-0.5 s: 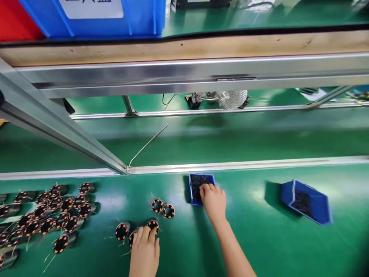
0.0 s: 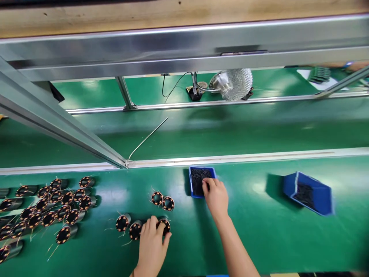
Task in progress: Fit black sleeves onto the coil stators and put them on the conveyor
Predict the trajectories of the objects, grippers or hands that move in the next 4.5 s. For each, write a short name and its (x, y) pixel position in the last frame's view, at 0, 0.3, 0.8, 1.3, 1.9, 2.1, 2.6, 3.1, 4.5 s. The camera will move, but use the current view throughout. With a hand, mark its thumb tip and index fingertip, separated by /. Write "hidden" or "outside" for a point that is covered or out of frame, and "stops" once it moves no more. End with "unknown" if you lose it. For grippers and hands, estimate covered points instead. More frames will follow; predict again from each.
copper coil stator: (164, 226) (166, 226) (167, 227) (167, 228) (163, 202) (160, 189) stops
copper coil stator: (136, 230) (136, 230) (136, 230) (136, 230) (136, 230) (136, 230) (146, 227) (160, 220) (161, 221)
small black sleeve: hidden (180, 218) (174, 220) (171, 227) hidden hidden hidden hidden hidden
small black sleeve: hidden hidden hidden hidden hidden hidden (197, 186) (168, 214) (165, 214)
left hand: (163, 232)/(164, 229) (167, 232)/(170, 230) (167, 233)/(170, 231) (167, 234)/(169, 233) (165, 205)/(166, 204) (163, 200)/(161, 193) (145, 231)/(150, 226) (162, 226)/(162, 220) (162, 226)/(163, 219)
right hand: (204, 180)/(205, 181) (184, 217)/(181, 216) (178, 223)/(174, 221) (175, 231)/(170, 226) (200, 189)/(199, 183) (195, 183)/(197, 181) (197, 185)/(200, 184) (171, 213)/(169, 214) (170, 214)/(168, 212)

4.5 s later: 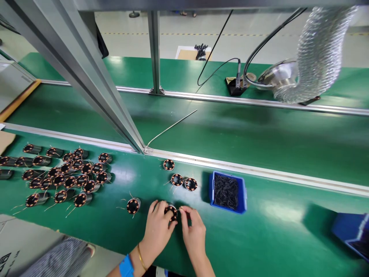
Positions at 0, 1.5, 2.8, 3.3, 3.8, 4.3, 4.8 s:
copper coil stator: (171, 214) (175, 201) stops
copper coil stator: (133, 205) (136, 206) (162, 223) (157, 200) (164, 186) stops
copper coil stator: hidden hidden hidden hidden (101, 186) (145, 212) (165, 226)
left hand: (172, 220)/(175, 214) (129, 219)/(136, 198) (158, 229)/(163, 213) (156, 205)/(156, 191) (105, 190)/(100, 182) (140, 221)/(145, 216) (163, 235)/(164, 231)
right hand: (184, 211)/(183, 209) (188, 227)/(187, 225) (171, 224)/(168, 222) (175, 229)/(173, 218) (220, 191)/(221, 188) (224, 194)/(226, 193) (178, 226)/(174, 223)

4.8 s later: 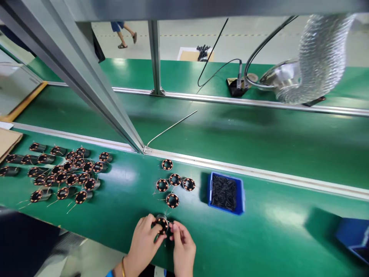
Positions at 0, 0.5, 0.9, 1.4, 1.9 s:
right hand: (175, 225)/(172, 223) (174, 223)/(170, 222) (170, 223)/(167, 221) (167, 237)/(164, 230) (169, 240)/(166, 233)

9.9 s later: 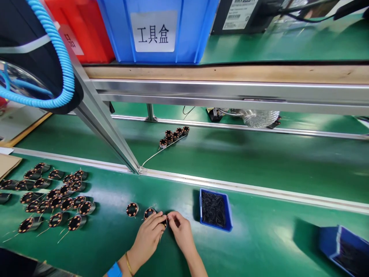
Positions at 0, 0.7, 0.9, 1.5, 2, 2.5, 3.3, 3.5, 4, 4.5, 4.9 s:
copper coil stator: (150, 214) (150, 214) (150, 214) (150, 214) (153, 205) (156, 200) (163, 203) stops
small black sleeve: hidden hidden hidden hidden hidden (182, 205) (171, 198) (170, 199) (169, 200) hidden hidden
left hand: (159, 229)/(165, 231) (159, 229)/(164, 231) (158, 228)/(164, 230) (159, 231)/(164, 229) (151, 216)/(152, 203) (156, 207)/(157, 195) (165, 211)/(160, 202) stops
right hand: (169, 215)/(167, 219) (170, 215)/(168, 219) (169, 218)/(165, 219) (206, 213)/(207, 207) (213, 206)/(214, 201) (186, 207)/(184, 205) (173, 199)/(171, 198) (173, 199)/(172, 198) (172, 203)/(170, 198) (172, 208)/(167, 200) (172, 209)/(169, 199)

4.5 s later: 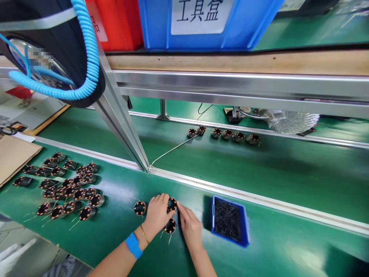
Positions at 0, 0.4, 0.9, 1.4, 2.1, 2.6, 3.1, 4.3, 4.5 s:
copper coil stator: (140, 208) (140, 208) (140, 225) (155, 253) (155, 253) (156, 253) (153, 249) (157, 202) (157, 202)
small black sleeve: hidden hidden (178, 239) (166, 253) (165, 254) hidden hidden hidden hidden
left hand: (172, 212)/(168, 202) (173, 212)/(168, 202) (134, 234)/(144, 217) (152, 264)/(158, 248) (152, 264)/(157, 247) (152, 265)/(157, 245) (151, 256)/(154, 238) (91, 214)/(93, 200) (95, 215)/(95, 204)
right hand: (181, 211)/(177, 202) (182, 212)/(178, 201) (180, 247)/(176, 241) (171, 259)/(168, 251) (170, 261)/(168, 254) (166, 259)/(162, 252) outside/(157, 259) unknown

